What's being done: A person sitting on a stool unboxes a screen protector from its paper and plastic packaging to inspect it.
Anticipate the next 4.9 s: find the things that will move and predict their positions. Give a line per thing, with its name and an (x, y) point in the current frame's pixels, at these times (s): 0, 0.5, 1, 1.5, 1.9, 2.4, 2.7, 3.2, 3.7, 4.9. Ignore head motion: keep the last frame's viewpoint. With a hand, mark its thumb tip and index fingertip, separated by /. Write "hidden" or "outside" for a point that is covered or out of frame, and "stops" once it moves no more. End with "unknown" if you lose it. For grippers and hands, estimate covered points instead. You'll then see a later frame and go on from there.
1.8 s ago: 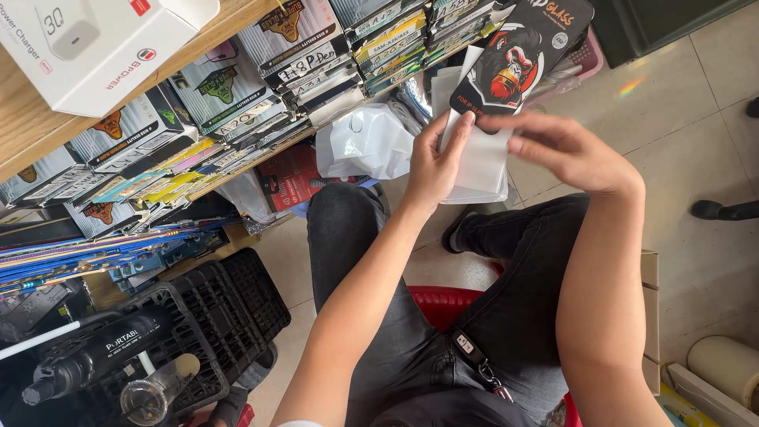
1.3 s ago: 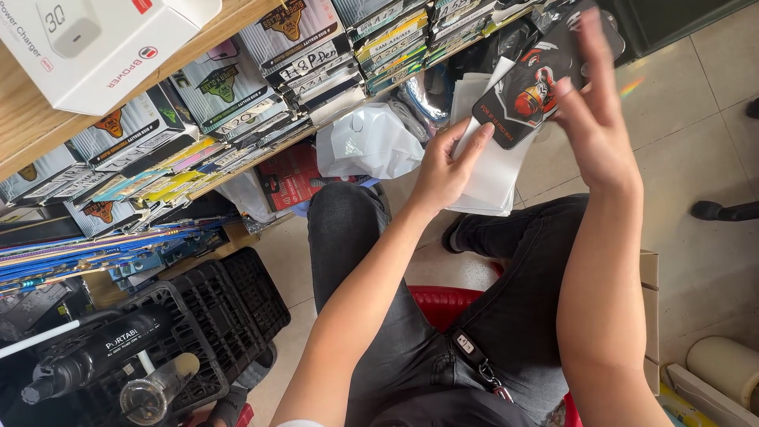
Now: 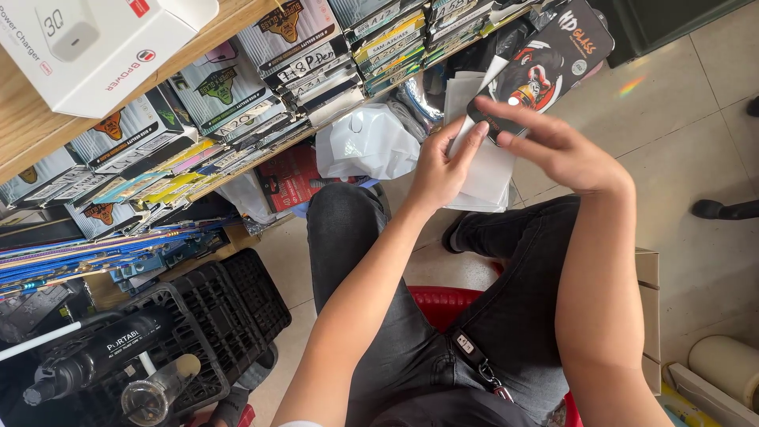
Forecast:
black HD Glass screen protector: (541, 69) (533, 71) (536, 69) (519, 57) (529, 66) (539, 71) (542, 74) (543, 72) (529, 96) (598, 45)
translucent white protector sleeve: (486, 160) (486, 158) (486, 158) (477, 146) (484, 153) (486, 161) (488, 163) (490, 162) (491, 169) (500, 154)
stack of white sleeved screen protectors: (460, 104) (456, 102) (457, 103) (444, 100) (452, 101) (458, 102) stops
left hand: (483, 127)/(490, 139) (479, 124)/(493, 121) (481, 125)/(495, 120) (464, 117)/(476, 124) (475, 120)/(489, 106) (481, 126)/(486, 143) (485, 128)/(498, 126) (484, 127)/(497, 129) (476, 124)/(484, 138) (479, 125)/(489, 132)
right hand: (504, 140)/(481, 104) (521, 119)/(527, 56) (563, 73)/(612, 8) (501, 163)/(471, 124) (545, 94)/(562, 31) (505, 142)/(491, 91) (516, 129)/(498, 91) (557, 77)/(552, 63) (546, 92)/(536, 70) (611, 58)/(614, 40)

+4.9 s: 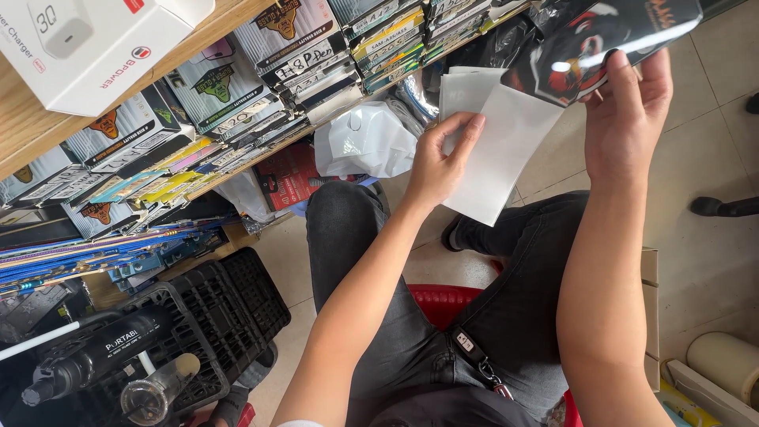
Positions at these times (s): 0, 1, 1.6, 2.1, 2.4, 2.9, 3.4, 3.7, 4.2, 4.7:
black HD Glass screen protector: (599, 42) (535, 87) (512, 112) (487, 159) (512, 153) (675, 251) (607, 294) (595, 294) hidden hidden
translucent white protector sleeve: (500, 152) (498, 158) (491, 158) (487, 159) (512, 153) (675, 251) (609, 296) (596, 295) hidden hidden
stack of white sleeved screen protectors: (464, 97) (466, 100) (462, 101) (458, 100) (479, 97) (503, 143) (510, 150) (516, 148) (496, 143) (467, 132)
left hand: (479, 123)/(489, 130) (483, 125)/(490, 139) (474, 123)/(478, 140) (469, 121)/(476, 138) (483, 120)/(495, 125) (495, 127)/(512, 133) (502, 133)/(516, 141) (514, 133)/(527, 137) (493, 129)/(508, 126) (459, 123)/(481, 112)
right hand: (612, 55)/(616, 36) (570, 79)/(588, 35) (551, 87)/(543, 76) (531, 99)/(527, 111) (563, 111)/(570, 99) (720, 277)/(722, 285) (635, 313)/(635, 313) (614, 307)/(613, 305) (654, 261)/(653, 252) (549, 40)/(543, 33)

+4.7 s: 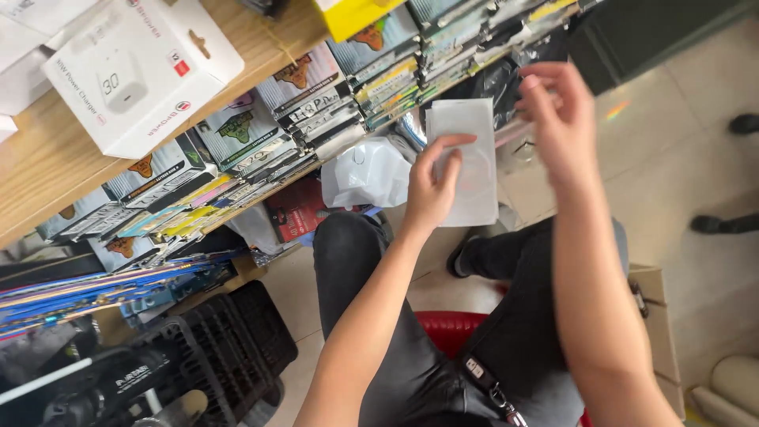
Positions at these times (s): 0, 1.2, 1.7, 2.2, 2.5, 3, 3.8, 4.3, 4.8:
stack of white sleeved screen protectors: (463, 160) (469, 171) (478, 180) (461, 155) (478, 177) (470, 172) (469, 174) (464, 168) (462, 169)
black HD Glass screen protector: hidden hidden (537, 89) (598, 90) (536, 110) (515, 96) (515, 99) (505, 91) (502, 90)
translucent white protector sleeve: hidden (493, 163) (499, 155) (489, 164) (494, 186) (485, 182) (485, 184) (478, 178) (477, 178)
left hand: (455, 152)/(474, 142) (491, 160)/(483, 172) (489, 157)/(481, 174) (485, 145)/(484, 165) (486, 162)/(483, 178) (477, 145)/(483, 159) (477, 150)/(479, 166) (468, 146)/(473, 160) (467, 141)/(471, 157)
right hand: (528, 79)/(522, 74) (523, 109)/(517, 116) (539, 86)/(534, 89) (659, 60)/(649, 46) (574, 71)/(564, 69) (511, 115)/(497, 79) (540, 102)/(547, 45) (506, 143)/(485, 115) (515, 138)/(499, 104)

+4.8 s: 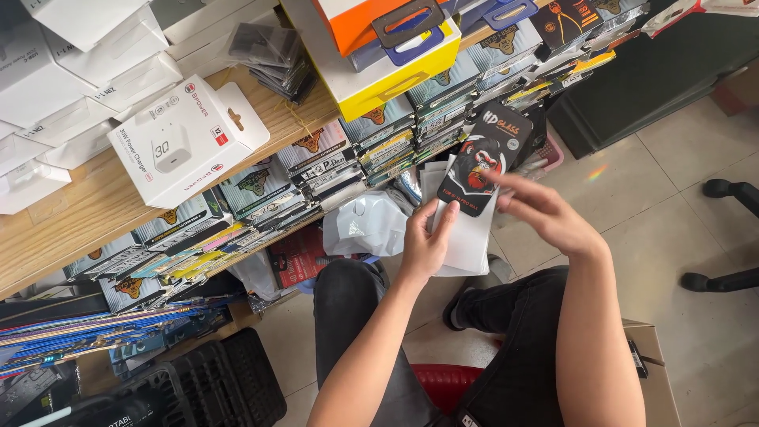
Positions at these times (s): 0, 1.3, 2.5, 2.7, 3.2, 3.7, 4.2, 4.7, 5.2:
black HD Glass screen protector: (485, 160) (497, 168) (507, 180) (507, 176) (501, 170) (493, 164) (503, 175) (490, 161) (497, 169)
translucent white protector sleeve: (466, 234) (473, 240) (478, 248) (477, 245) (473, 242) (468, 237) (475, 244) (466, 235) (472, 240)
left hand: (456, 201)/(461, 215) (466, 209)/(470, 218) (475, 218)/(473, 234) (473, 215)/(471, 229) (467, 210)/(469, 224) (461, 208)/(463, 223) (470, 212)/(472, 224) (458, 200)/(463, 211) (470, 207)/(472, 219)
right hand: (498, 201)/(483, 171) (498, 195)/(491, 159) (532, 161)/(547, 120) (508, 178)/(516, 132) (499, 190)/(494, 150) (481, 219)/(465, 186) (515, 176)/(519, 134) (477, 239)/(455, 201) (528, 167)/(550, 118)

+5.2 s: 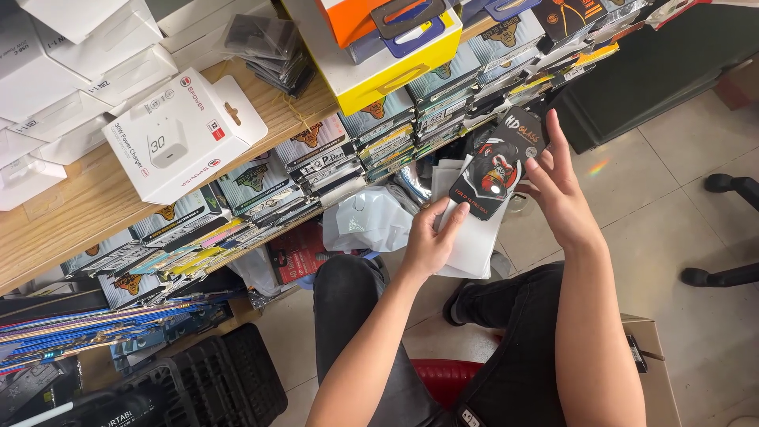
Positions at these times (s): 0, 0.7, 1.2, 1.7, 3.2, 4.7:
black HD Glass screen protector: (498, 164) (485, 153) (497, 162) (503, 165) (490, 157) (504, 169)
left hand: (470, 202)/(473, 215) (456, 192)/(461, 205) (467, 201)/(471, 217) (468, 207)/(473, 214) (456, 202)/(462, 210) (476, 208)/(475, 223)
right hand: (530, 163)/(553, 112) (488, 215)/(469, 193) (489, 208)/(486, 150) (510, 172)/(512, 130) (479, 225)/(457, 197) (530, 164)/(549, 117)

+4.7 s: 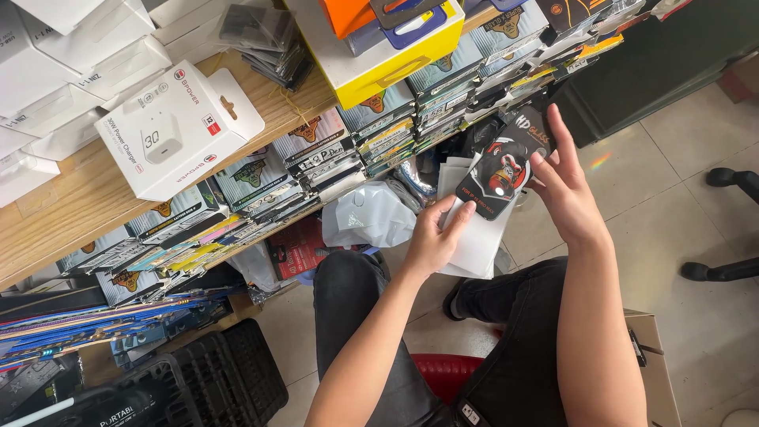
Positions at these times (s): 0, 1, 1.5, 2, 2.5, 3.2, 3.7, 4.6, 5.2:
stack of white sleeved screen protectors: (463, 225) (465, 228) (461, 222) (458, 220) (460, 222) (454, 217) (456, 218) (460, 221) (448, 181)
black HD Glass screen protector: (506, 164) (513, 170) (507, 160) (499, 156) (502, 161) (490, 149) (492, 151) (502, 156) (490, 177)
left hand: (477, 203)/(477, 219) (480, 206)/(478, 223) (471, 203)/(478, 208) (467, 200)/(469, 211) (469, 201)/(472, 215) (459, 197)/(463, 207) (461, 197)/(465, 208) (472, 200)/(472, 212) (467, 194)/(478, 197)
right hand: (533, 159)/(553, 110) (532, 155)/(547, 109) (485, 216)/(463, 192) (499, 194)/(492, 146) (526, 164)/(533, 119) (487, 219)/(463, 194) (502, 189)/(504, 131) (515, 166)/(513, 153) (505, 178)/(501, 178)

